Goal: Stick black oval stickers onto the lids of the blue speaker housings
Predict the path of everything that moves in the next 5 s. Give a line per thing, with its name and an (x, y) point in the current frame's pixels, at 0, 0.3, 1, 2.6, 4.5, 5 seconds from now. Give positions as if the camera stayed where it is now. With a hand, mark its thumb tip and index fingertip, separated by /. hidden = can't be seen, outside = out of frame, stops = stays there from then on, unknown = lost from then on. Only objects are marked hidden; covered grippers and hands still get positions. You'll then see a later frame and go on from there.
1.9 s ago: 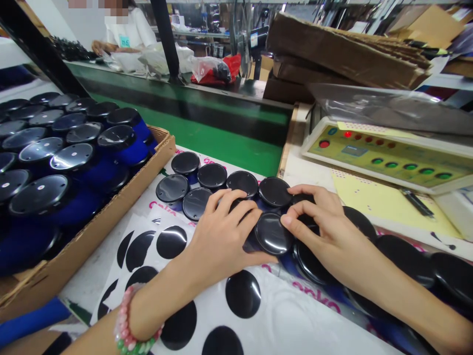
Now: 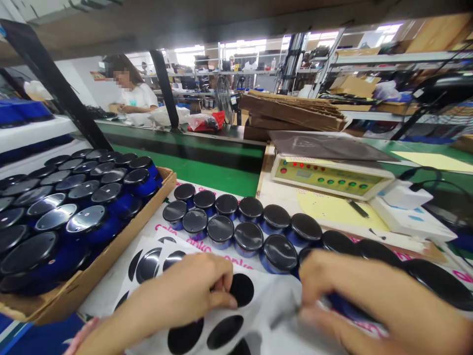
black oval sticker: hidden hidden (334, 229) (250, 208) stops
black oval sticker: (225, 331) (225, 331) (225, 331) (225, 331) (225, 331) outside
left hand: (232, 295)/(223, 290) (242, 275)/(223, 278) (260, 299)/(264, 259) (246, 222)/(252, 184) (205, 299)/(217, 276) (213, 296)/(220, 267)

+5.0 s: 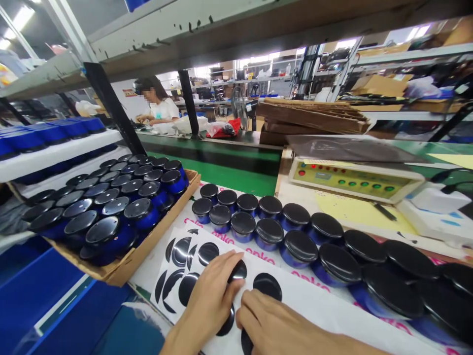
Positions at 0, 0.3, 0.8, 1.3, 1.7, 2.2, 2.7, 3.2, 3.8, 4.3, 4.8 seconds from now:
black oval sticker: (247, 341) (246, 285) (246, 219) (244, 224) stops
black oval sticker: (267, 288) (267, 288) (267, 288) (267, 288) (267, 288) (267, 288) (262, 299) (267, 301) (263, 293) (267, 294) (309, 219)
left hand: (239, 279)/(244, 255) (241, 282)/(246, 255) (248, 241)/(239, 212) (248, 241)/(240, 213) (248, 241)/(239, 213) (248, 239)/(239, 211) (242, 299)/(229, 282) (245, 296)/(231, 280) (242, 293)/(229, 277) (246, 296)/(231, 281) (242, 248)/(232, 250)

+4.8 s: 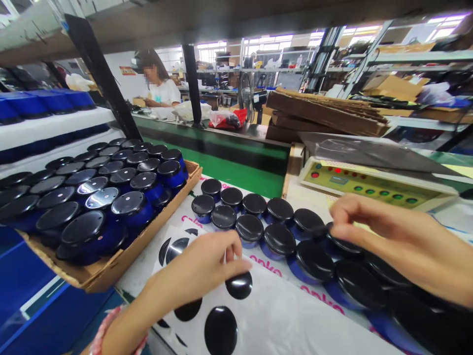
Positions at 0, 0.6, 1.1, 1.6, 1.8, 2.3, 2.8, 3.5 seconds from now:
black oval sticker: (341, 237) (251, 189) (272, 174) (256, 201) stops
left hand: (249, 261)/(237, 261) (244, 186)/(245, 193) (240, 192)/(236, 172) (242, 208)/(245, 193) (244, 208)/(246, 195) (242, 208)/(247, 196) (245, 201)/(252, 193) (267, 221)/(274, 202)
right hand: (333, 221)/(339, 232) (262, 197)/(267, 183) (275, 175)/(280, 183) (258, 187)/(264, 199) (260, 189)/(266, 201) (259, 191)/(266, 202) (261, 193)/(265, 200) (277, 231)/(283, 238)

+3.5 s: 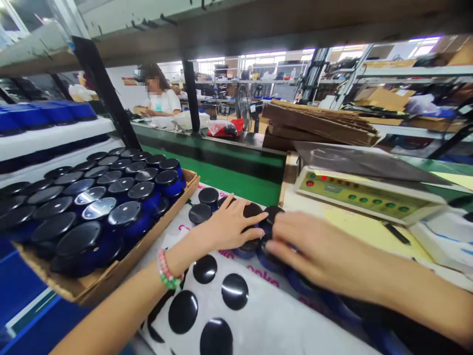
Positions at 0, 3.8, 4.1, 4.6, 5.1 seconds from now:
black oval sticker: (235, 291) hidden (229, 225) (219, 231) (218, 231)
left hand: (264, 232)/(270, 213) (227, 250)/(218, 222) stops

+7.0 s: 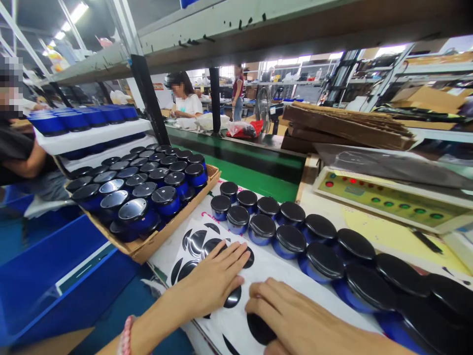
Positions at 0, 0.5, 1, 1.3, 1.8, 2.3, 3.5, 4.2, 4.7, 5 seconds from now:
black oval sticker: (260, 328) (262, 323) (289, 238) (250, 195) (248, 198) stops
black oval sticker: (247, 257) (247, 257) (247, 257) (247, 257) (247, 257) (247, 257) (247, 257) (250, 272) (242, 258) (234, 261)
left hand: (241, 278)/(252, 256) (243, 277)/(254, 255) (238, 243)/(247, 232) (246, 208)/(238, 195) (246, 210)/(240, 197) (246, 210)/(240, 198) (256, 211)/(260, 199) (232, 312)/(228, 247) (233, 276)/(236, 278) (229, 283)/(226, 269)
right hand: (276, 344)/(254, 324) (267, 303)/(256, 312) (280, 215)/(293, 226) (247, 178)/(256, 189) (246, 183)/(253, 192) (248, 187)/(254, 193) (264, 171)/(261, 171) (250, 285)/(238, 264) (241, 271)/(239, 263) (244, 266)/(244, 274)

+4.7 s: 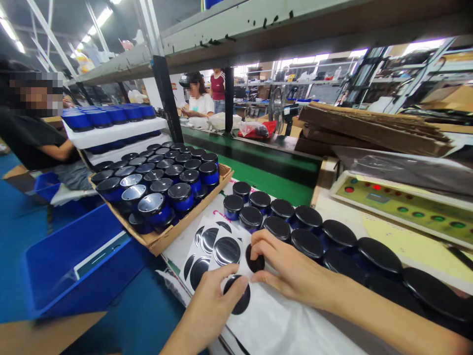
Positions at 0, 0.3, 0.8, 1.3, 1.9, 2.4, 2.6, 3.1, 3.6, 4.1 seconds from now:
black oval sticker: (255, 258) (248, 261) (312, 198) (270, 176) (234, 204) (233, 205) (233, 205) (232, 205) (231, 200) (231, 200)
left hand: (247, 276)/(249, 279) (242, 282)/(239, 268) (235, 279)/(232, 259) (234, 215)/(233, 192) (236, 215)/(233, 194) (236, 215)/(232, 194) (237, 215)/(232, 194) (236, 215)/(233, 195) (235, 213)/(227, 187) (211, 291)/(206, 286)
right hand: (256, 272)/(254, 264) (260, 267)/(259, 275) (320, 196)/(317, 200) (274, 178)/(274, 181) (234, 190)/(239, 198) (235, 193)/(240, 200) (235, 193)/(241, 199) (234, 194)/(241, 198) (237, 196)/(245, 192) (232, 309)/(232, 278)

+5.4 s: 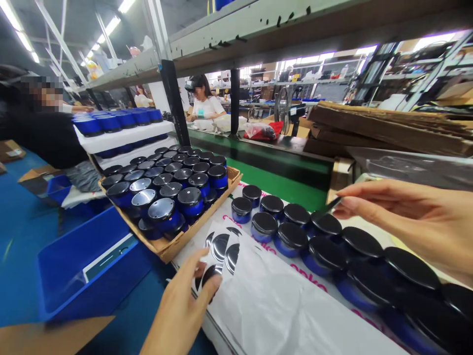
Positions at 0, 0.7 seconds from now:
black oval sticker: (326, 208) (256, 190)
left hand: (217, 273)/(210, 252) (259, 202)/(248, 177)
right hand: (349, 203)/(342, 197) (258, 169)/(262, 179)

